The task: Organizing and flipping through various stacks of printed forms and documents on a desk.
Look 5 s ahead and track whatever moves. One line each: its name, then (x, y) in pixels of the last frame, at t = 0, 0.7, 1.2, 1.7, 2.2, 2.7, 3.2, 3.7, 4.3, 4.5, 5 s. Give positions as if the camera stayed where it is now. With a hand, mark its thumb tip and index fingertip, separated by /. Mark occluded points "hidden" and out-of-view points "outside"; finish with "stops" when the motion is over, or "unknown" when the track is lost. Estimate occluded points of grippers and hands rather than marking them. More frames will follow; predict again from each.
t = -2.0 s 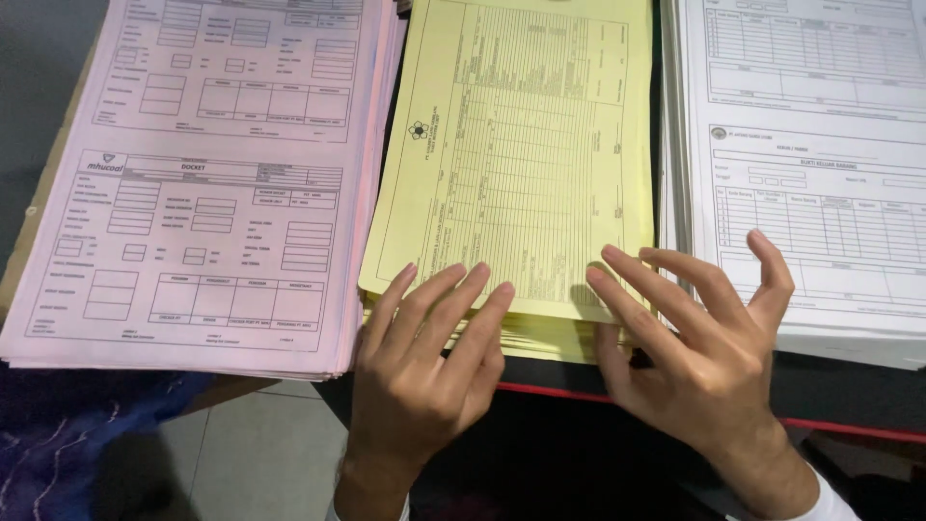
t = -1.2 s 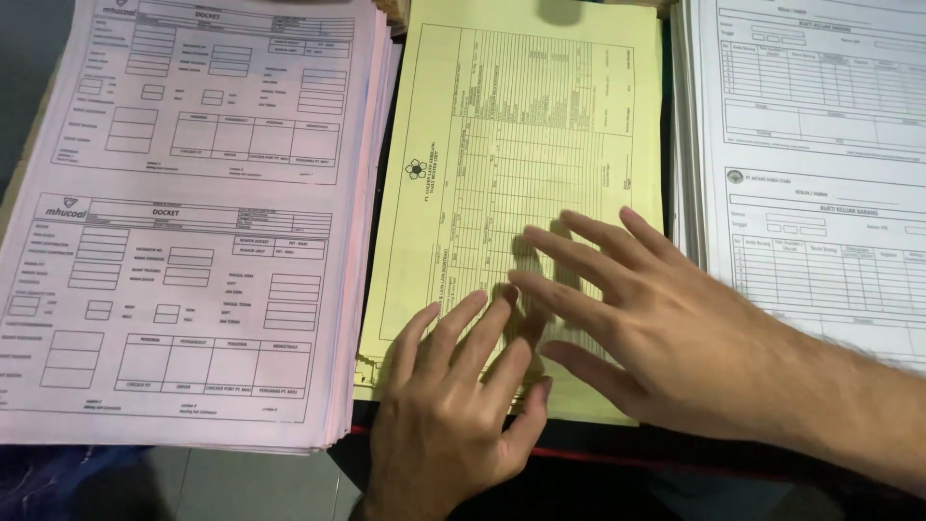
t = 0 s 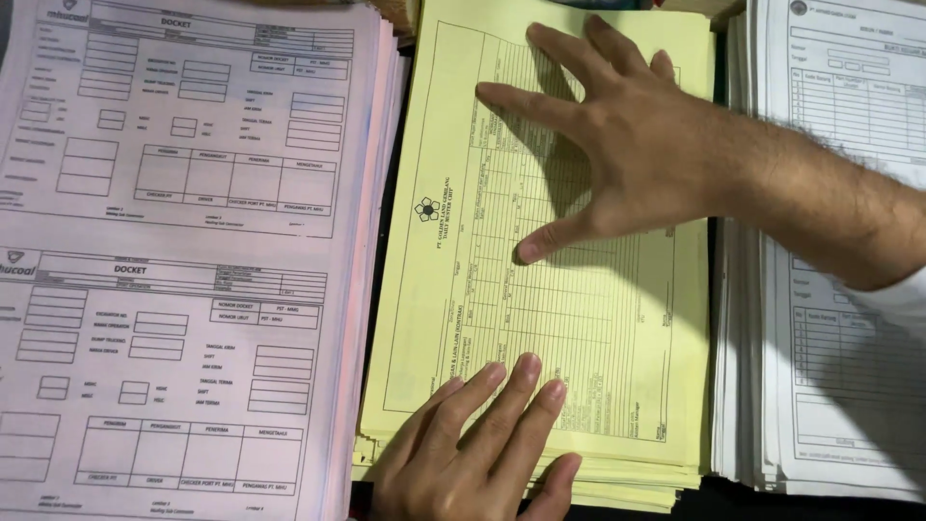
yellow form with flower logo: (550, 232) (583, 251) stops
left hand: (576, 447)/(557, 385) (579, 438)/(569, 390) (808, 484)/(811, 418) outside outside outside outside outside outside outside outside
right hand: (531, 265)/(482, 92) outside/(588, 446) outside outside outside outside outside outside outside outside outside

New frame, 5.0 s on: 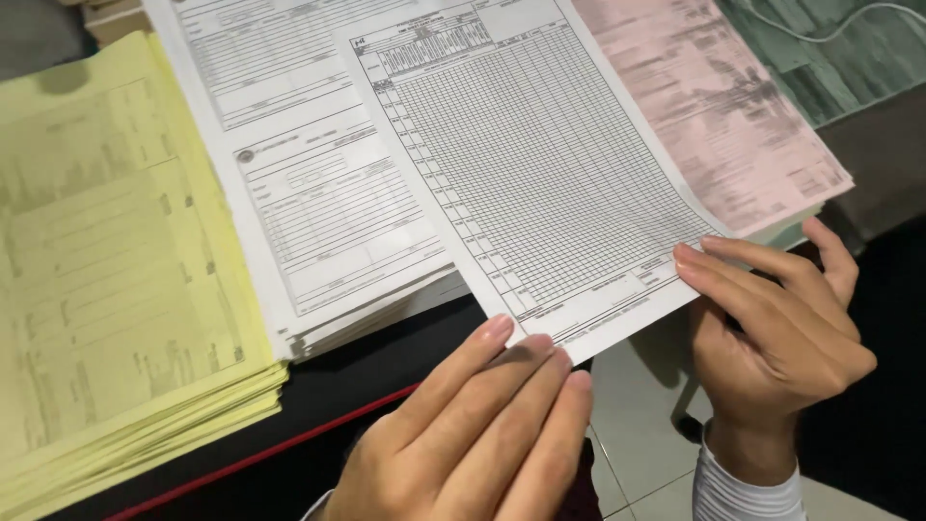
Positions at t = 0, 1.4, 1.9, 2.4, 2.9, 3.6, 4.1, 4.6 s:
white sheet with dense grid: (528, 162) (450, 77) (463, 85) (458, 97) (461, 96) (466, 98) (451, 92) (451, 92)
left hand: (571, 411)/(590, 390) (381, 324)/(391, 302) (517, 294)/(482, 236) (487, 280)/(452, 222) (498, 283)/(498, 212) (476, 98)/(419, 25) unknown
right hand: (715, 238)/(681, 268) (615, 210)/(572, 182) (551, 245)/(531, 212) (526, 249)/(517, 223) (509, 270)/(515, 235) (505, 253)/(528, 235) (469, 247)/(468, 146) (492, 320)/(507, 191)

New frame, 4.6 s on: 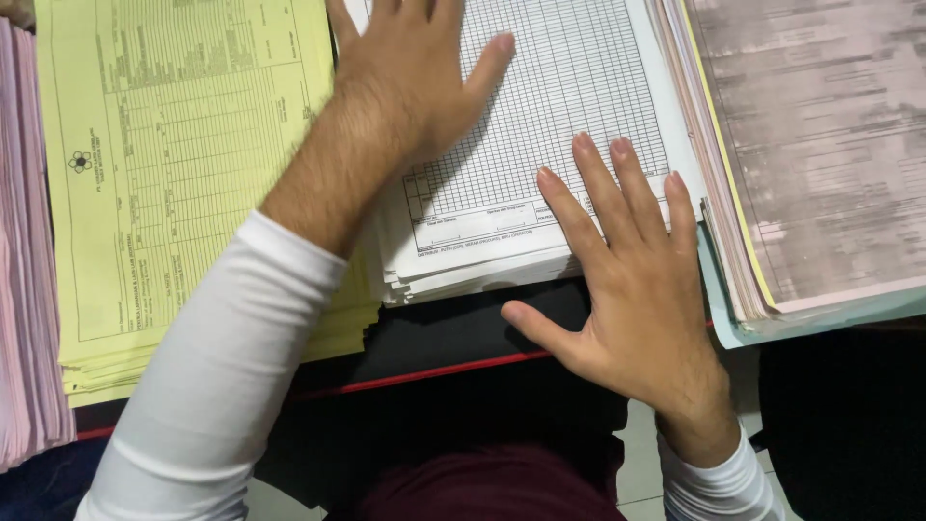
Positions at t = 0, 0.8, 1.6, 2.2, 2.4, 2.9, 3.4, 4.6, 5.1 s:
pink sheet with dark smudged print: (825, 119) (825, 119) (892, 126) (808, 171) (720, 201) (551, 185) (414, 194) (63, 269) outside
left hand: (519, 50)/outside (632, 205)/(636, 116) outside outside outside (457, 310)/(459, 328) (245, 261)/(204, 253) outside outside
right hand: (502, 305)/(542, 170) outside outside outside outside (612, 299)/(598, 315) (496, 314)/(496, 304) outside outside

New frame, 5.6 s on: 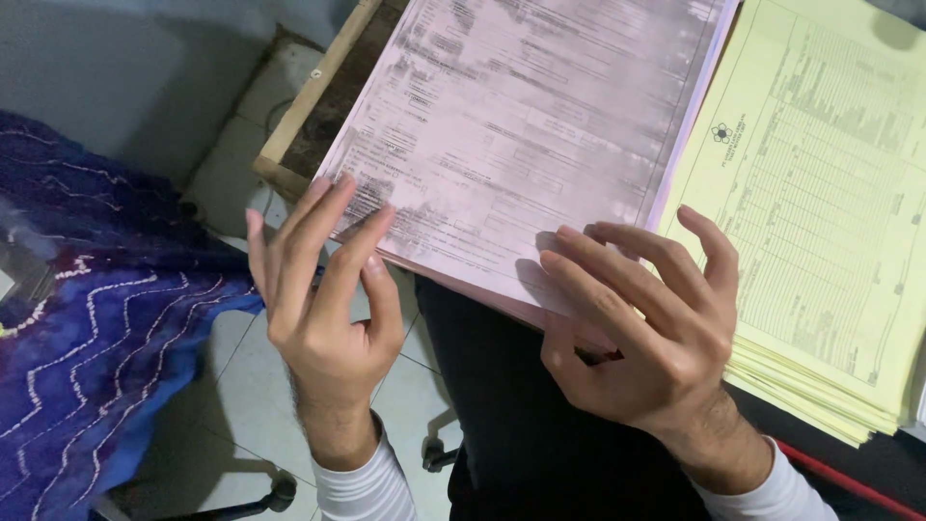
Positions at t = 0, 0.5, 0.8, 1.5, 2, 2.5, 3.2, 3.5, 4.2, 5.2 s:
pink sheet with dark smudged print: (532, 116) (521, 123) (515, 129) (513, 130) (519, 134) (525, 140) (539, 167) stops
left hand: (362, 244)/(395, 214) (486, 312)/(482, 248) (513, 324)/(500, 257) (503, 343)/(489, 283) (508, 345)/(490, 284) (531, 268)/(494, 219) (575, 249)/(501, 85) (571, 244)/(497, 82) unknown
right hand: (569, 297)/(542, 261) (552, 310)/(552, 272) (575, 403)/(561, 290) (593, 84)/outside (504, 204)/(438, 110) (530, 167)/(491, 37) (554, 201)/(508, 66) (682, 308)/(628, 175) outside outside

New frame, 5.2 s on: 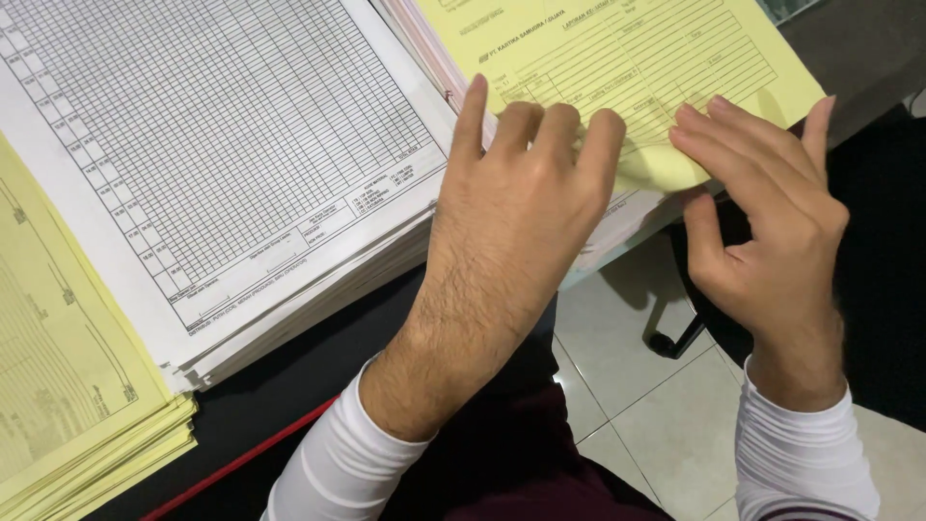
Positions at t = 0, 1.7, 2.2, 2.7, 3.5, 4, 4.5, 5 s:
yellow form with two tables: (608, 43) outside outside outside hidden hidden hidden hidden
blank yellow sheet: hidden hidden hidden (10, 262) outside outside outside outside
left hand: (548, 142)/(580, 146) outside outside outside outside outside outside outside

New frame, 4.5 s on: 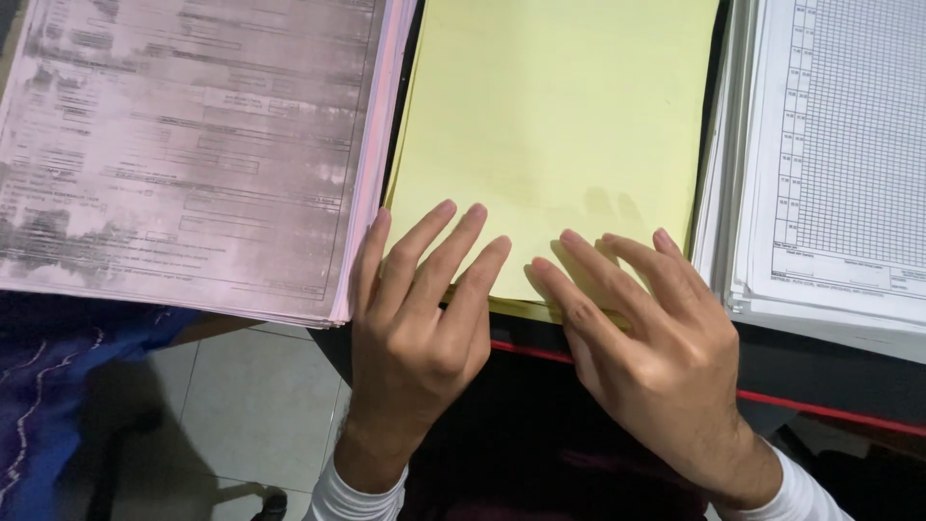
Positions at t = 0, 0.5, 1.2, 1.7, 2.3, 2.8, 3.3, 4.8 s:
left hand: (470, 257)/(504, 239) (504, 272)/(517, 232) (522, 286)/(528, 253) (578, 260)/(548, 184) (598, 259)/(566, 140) (603, 257)/(593, 145) (719, 253)/(654, 192) outside
right hand: (566, 283)/(540, 266) (537, 287)/(532, 236) (538, 157)/(517, 62) unknown

